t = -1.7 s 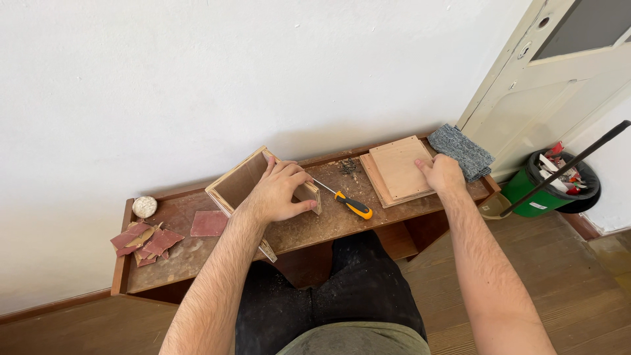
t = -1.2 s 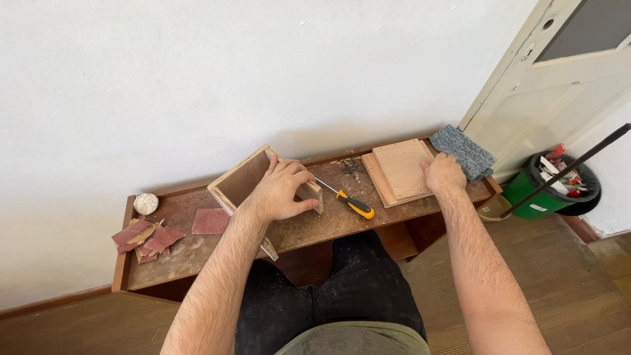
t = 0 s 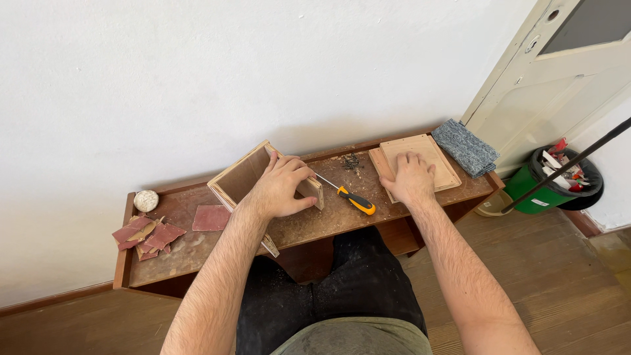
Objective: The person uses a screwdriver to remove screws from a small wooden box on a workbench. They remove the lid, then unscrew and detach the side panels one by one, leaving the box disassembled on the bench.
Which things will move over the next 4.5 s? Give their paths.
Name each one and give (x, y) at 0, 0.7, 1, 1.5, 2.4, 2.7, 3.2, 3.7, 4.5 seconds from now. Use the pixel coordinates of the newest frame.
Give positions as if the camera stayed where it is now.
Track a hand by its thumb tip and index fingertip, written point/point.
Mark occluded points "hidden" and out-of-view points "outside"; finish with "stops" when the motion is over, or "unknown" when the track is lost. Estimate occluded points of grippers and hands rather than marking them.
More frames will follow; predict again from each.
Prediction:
three-sided plywood box: (260, 189) (265, 188) (264, 186) (264, 187) (275, 196) (280, 194) (280, 193) (278, 191) (274, 187)
left hand: (316, 202)/(312, 179) (292, 179)/(296, 156) (224, 184)/(223, 179) (223, 179)/(223, 181) (248, 176)/(238, 174) (271, 168)/(264, 168) (275, 161)/(277, 149) (277, 160)/(278, 150) (291, 156)/(290, 140)
right hand: (381, 177)/(399, 157) (342, 183)/(353, 166) (325, 199)/(331, 184) (317, 208)/(327, 208) (272, 257)/(272, 248) (258, 242)/(258, 257) (275, 220)/(272, 213) (291, 226)/(288, 210) (277, 232)/(278, 204)

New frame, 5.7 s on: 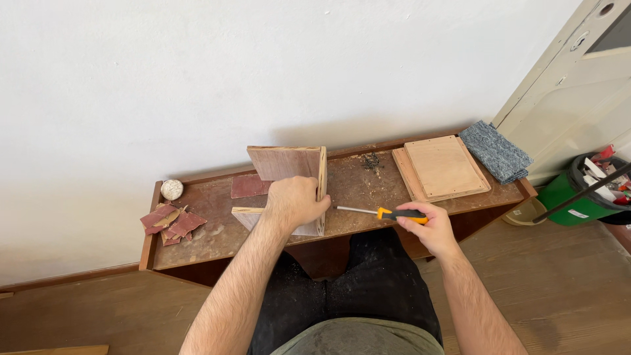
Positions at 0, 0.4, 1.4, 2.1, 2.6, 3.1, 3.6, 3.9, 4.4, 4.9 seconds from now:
orange and black screwdriver: (384, 213) (375, 228) (374, 229) (375, 232) (376, 229) (375, 234) (376, 234) (376, 236) (377, 237) (377, 231)
right hand: (397, 220)/(398, 206) (389, 233)/(389, 223) (391, 235)/(401, 226) (391, 241)/(392, 218) (397, 242)/(401, 220) (411, 224)/(398, 234) (402, 247)/(401, 231) (387, 250)/(390, 224) (386, 242)/(385, 240) (387, 234)/(387, 228)

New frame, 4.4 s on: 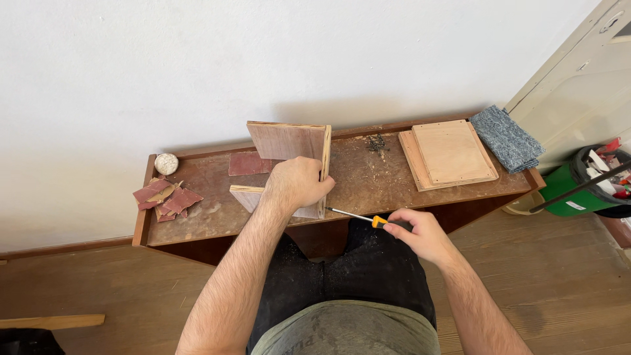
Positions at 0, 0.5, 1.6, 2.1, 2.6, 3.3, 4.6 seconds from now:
right hand: (387, 227)/(386, 225) (388, 220)/(389, 213) (381, 218)/(386, 227) (381, 221)/(382, 205) (377, 226)/(381, 214) (378, 224)/(382, 216) (379, 225)/(387, 212)

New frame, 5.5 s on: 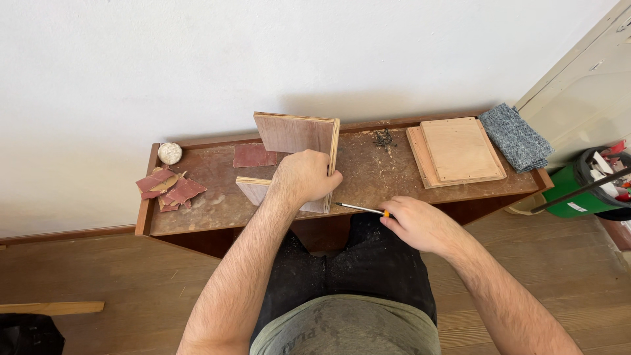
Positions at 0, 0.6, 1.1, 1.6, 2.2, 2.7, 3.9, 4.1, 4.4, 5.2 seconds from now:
right hand: (382, 220)/(383, 211) (384, 222)/(387, 209) (387, 221)/(388, 213) (384, 224)/(385, 206) (387, 221)/(389, 207) (385, 218)/(389, 211) (388, 222)/(392, 211) (388, 225)/(393, 213) (388, 216)/(391, 213) (391, 223)/(396, 208)

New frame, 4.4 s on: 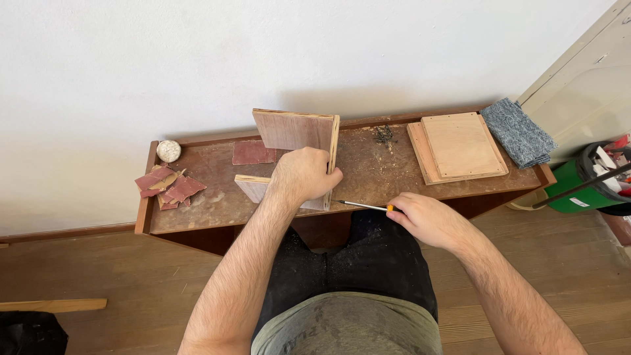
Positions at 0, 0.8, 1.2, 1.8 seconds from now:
orange and black screwdriver: (389, 209) (391, 209) (392, 209) (395, 178)
right hand: (389, 214)/(392, 211) (392, 220)/(397, 206) (396, 218)/(397, 205) (394, 189)/(397, 174)

